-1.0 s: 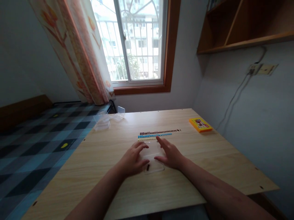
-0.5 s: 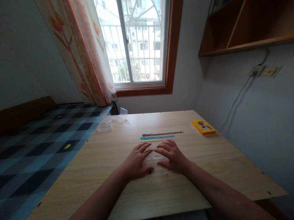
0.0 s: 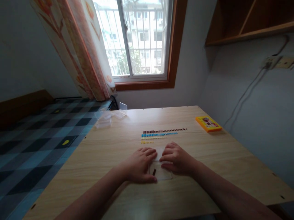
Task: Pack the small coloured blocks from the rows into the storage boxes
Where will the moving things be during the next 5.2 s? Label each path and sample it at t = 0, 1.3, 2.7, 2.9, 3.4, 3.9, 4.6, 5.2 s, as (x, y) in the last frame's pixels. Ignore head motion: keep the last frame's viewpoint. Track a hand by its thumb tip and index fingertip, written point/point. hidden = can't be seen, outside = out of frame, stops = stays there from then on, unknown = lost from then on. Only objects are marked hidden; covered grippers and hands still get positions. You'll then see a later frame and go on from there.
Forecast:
left hand: (157, 185)/(159, 157) (158, 189)/(161, 157) (158, 188)/(160, 154) (158, 188)/(160, 153) (158, 189)/(160, 154) (158, 181)/(160, 154) (137, 135)/(144, 131) (138, 134)/(143, 132)
right hand: (162, 166)/(162, 164) (158, 173)/(157, 174) (160, 173)/(157, 174) (158, 173)/(155, 174) (157, 171)/(155, 172) stops

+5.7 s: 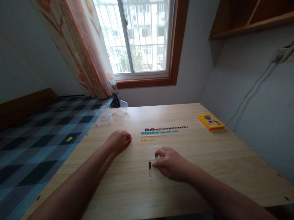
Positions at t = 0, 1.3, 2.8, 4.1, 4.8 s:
left hand: (129, 140)/(130, 142) (152, 173)/(154, 154) (157, 184)/(159, 156) stops
right hand: (157, 167)/(154, 169) (162, 164)/(161, 168) stops

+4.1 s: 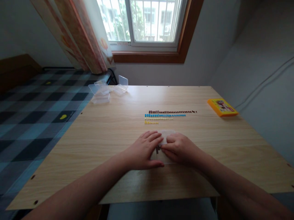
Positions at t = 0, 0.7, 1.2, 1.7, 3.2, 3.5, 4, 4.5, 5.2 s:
small brown block: (149, 112) (149, 112) (149, 112) (149, 111) hidden (167, 155) (163, 149) stops
right hand: (164, 149)/(165, 152) (165, 148)/(167, 153) (166, 128)/(163, 128) (148, 109)/(149, 111) (167, 159)/(169, 164) (169, 154)/(168, 157) (167, 151)/(168, 155) (166, 151)/(167, 155) (168, 147)/(164, 149)

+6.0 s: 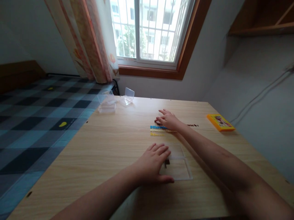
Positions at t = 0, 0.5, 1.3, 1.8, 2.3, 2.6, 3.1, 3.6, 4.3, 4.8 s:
small brown block: (156, 122) (157, 121) (177, 166) (176, 167) (174, 168) (174, 167) (174, 165) (173, 164) (173, 163) (172, 161)
right hand: (157, 119)/(156, 121) (158, 120)/(156, 119) (179, 169)/(176, 170) (179, 168)/(177, 170) (176, 169)/(177, 171) (176, 169)/(177, 170) (175, 165)/(178, 169) (175, 165)/(177, 168) (175, 165)/(177, 167) (176, 163)/(177, 167)

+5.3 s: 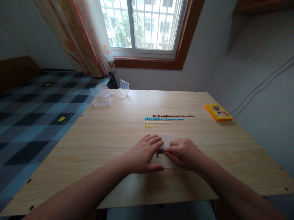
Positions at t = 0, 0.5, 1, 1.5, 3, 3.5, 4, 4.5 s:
small brown block: (153, 116) (153, 116) (153, 116) (153, 116) (167, 158) (165, 160) (162, 158) (160, 157)
right hand: (168, 153)/(169, 156) (168, 152)/(170, 156) (168, 124)/(167, 128) (154, 114)/(153, 116) (169, 160)/(169, 161) (168, 160)/(168, 164) (165, 159)/(167, 162) (165, 157)/(166, 162)

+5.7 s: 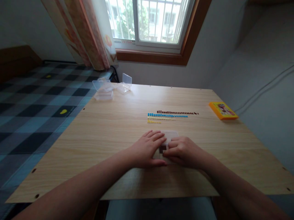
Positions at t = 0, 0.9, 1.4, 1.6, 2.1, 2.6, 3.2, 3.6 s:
small brown block: (158, 112) (158, 112) (158, 112) (156, 112) (156, 111) (171, 154) (167, 155) (164, 151)
right hand: (166, 155)/(169, 159) (173, 140)/(170, 143) (159, 111)/(159, 111) (157, 110)/(156, 111) (156, 109)/(155, 110) (174, 155)/(171, 157) (171, 155)/(170, 159) (169, 155)/(168, 157)

